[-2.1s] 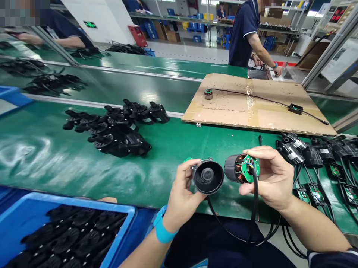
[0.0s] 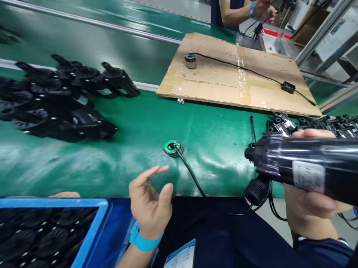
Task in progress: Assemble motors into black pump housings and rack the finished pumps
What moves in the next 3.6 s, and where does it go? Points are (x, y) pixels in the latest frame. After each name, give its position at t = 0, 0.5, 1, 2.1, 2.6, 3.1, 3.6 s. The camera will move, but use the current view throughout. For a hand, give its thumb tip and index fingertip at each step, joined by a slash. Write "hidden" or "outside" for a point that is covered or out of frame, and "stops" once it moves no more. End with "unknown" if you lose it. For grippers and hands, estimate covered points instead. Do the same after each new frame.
black pump housing: hidden (270, 169) (224, 165) (180, 120) (182, 130) stops
black pump housing: (91, 125) (91, 125) (91, 125) (109, 126) (126, 163) (147, 199) (161, 191)
motor with green circuit board and cable: (173, 147) (173, 147) (173, 147) (173, 147) (167, 146) (145, 203) (157, 191)
left hand: (170, 184)/(157, 169) (165, 182)/(148, 171) (164, 181)/(146, 169) (118, 124)/(93, 112) (137, 169)/(114, 152) (168, 207)/(156, 176) (175, 194)/(155, 172)

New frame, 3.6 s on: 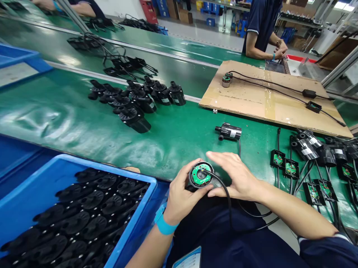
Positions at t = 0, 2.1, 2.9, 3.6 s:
black pump housing: (229, 132) (229, 132) (228, 131) (208, 123)
black pump housing: (199, 178) (174, 165) (181, 182) (198, 137)
motor with green circuit board and cable: (201, 174) (174, 162) (186, 181) hidden
left hand: (211, 181)/(199, 160) (184, 167)/(172, 159) (197, 189)/(182, 168) (187, 140)/(200, 128)
right hand: (208, 200)/(206, 156) (230, 221)/(236, 229) (234, 142)/(233, 125) (206, 132)/(215, 128)

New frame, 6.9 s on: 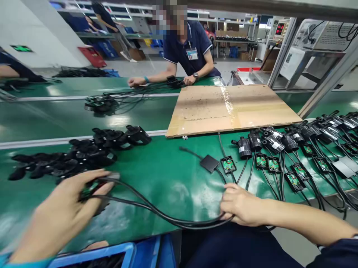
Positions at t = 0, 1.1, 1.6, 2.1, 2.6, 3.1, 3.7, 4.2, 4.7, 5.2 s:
black pump housing: (92, 181) (92, 181) (86, 191) (79, 203) (143, 234) (129, 252) (120, 190) (104, 212) (138, 198) (150, 190)
motor with green circuit board and cable: (88, 191) (168, 169) (168, 169) (167, 170) (110, 245) (108, 255) hidden hidden hidden (151, 186)
motor with green circuit board and cable: (103, 181) (180, 159) (178, 163) stops
right hand: (220, 216)/(225, 215) (221, 173)/(220, 173) (206, 169)/(205, 167) (167, 175)/(168, 163) outside/(123, 214) outside/(97, 244) (102, 234)/(107, 170) outside/(62, 197) (111, 241)/(101, 191) (171, 180)/(151, 172)

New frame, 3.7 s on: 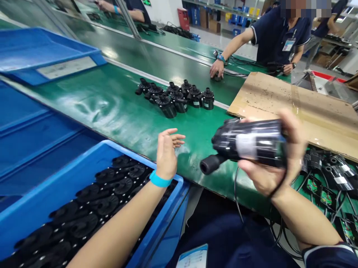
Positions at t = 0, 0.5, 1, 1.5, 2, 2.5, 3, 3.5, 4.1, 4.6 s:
black pump housing: (249, 143) (235, 153) (218, 153) (210, 149) (222, 140) stops
black pump housing: (180, 103) (180, 103) (180, 103) (180, 103) (181, 107) (182, 111) (198, 144) (201, 170) (206, 164) (200, 181)
motor with green circuit board and cable: (250, 142) (250, 142) (250, 142) (250, 142) (249, 141) (255, 139) (312, 158) (254, 194) (218, 163) (206, 173)
right hand: (230, 168)/(258, 122) (203, 179)/(238, 127) (195, 171)/(208, 133) (229, 152)/(219, 136) (243, 151)/(253, 136) (244, 143)/(251, 135) (266, 183)/(286, 148) (223, 211)/(235, 168) (208, 177)/(216, 159) (203, 206)/(215, 158)

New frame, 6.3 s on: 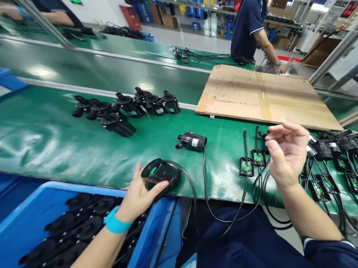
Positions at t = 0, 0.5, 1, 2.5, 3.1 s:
black pump housing: (192, 141) (192, 141) (192, 141) (192, 141) (228, 132)
black pump housing: (161, 176) (162, 173) hidden (188, 143) (215, 136)
right hand: (268, 140)/(280, 127) (285, 148)/(295, 136) (275, 160)/(281, 148) (246, 210)/(243, 198) (241, 229)/(241, 224)

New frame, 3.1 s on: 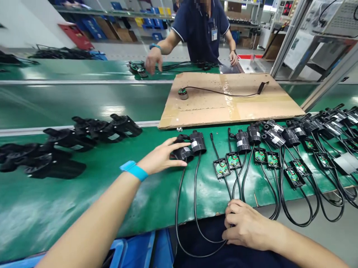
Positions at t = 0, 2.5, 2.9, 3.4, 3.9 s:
black pump housing: (197, 143) (228, 134) stops
black pump housing: (182, 151) (216, 140) stops
black pump housing: (59, 167) (59, 167) (59, 167) (59, 167) (74, 177)
motor with green circuit board and cable: (183, 93) outside (140, 214) (217, 160) (228, 214)
left hand: (188, 163)/(188, 144) outside (109, 229)/(146, 179) (69, 165)/(6, 153) (74, 180)/(58, 169)
right hand: (225, 247)/(226, 241) (194, 202)/(194, 196) (145, 259)/(149, 188) (244, 154)/(210, 145) (283, 202)/(230, 182)

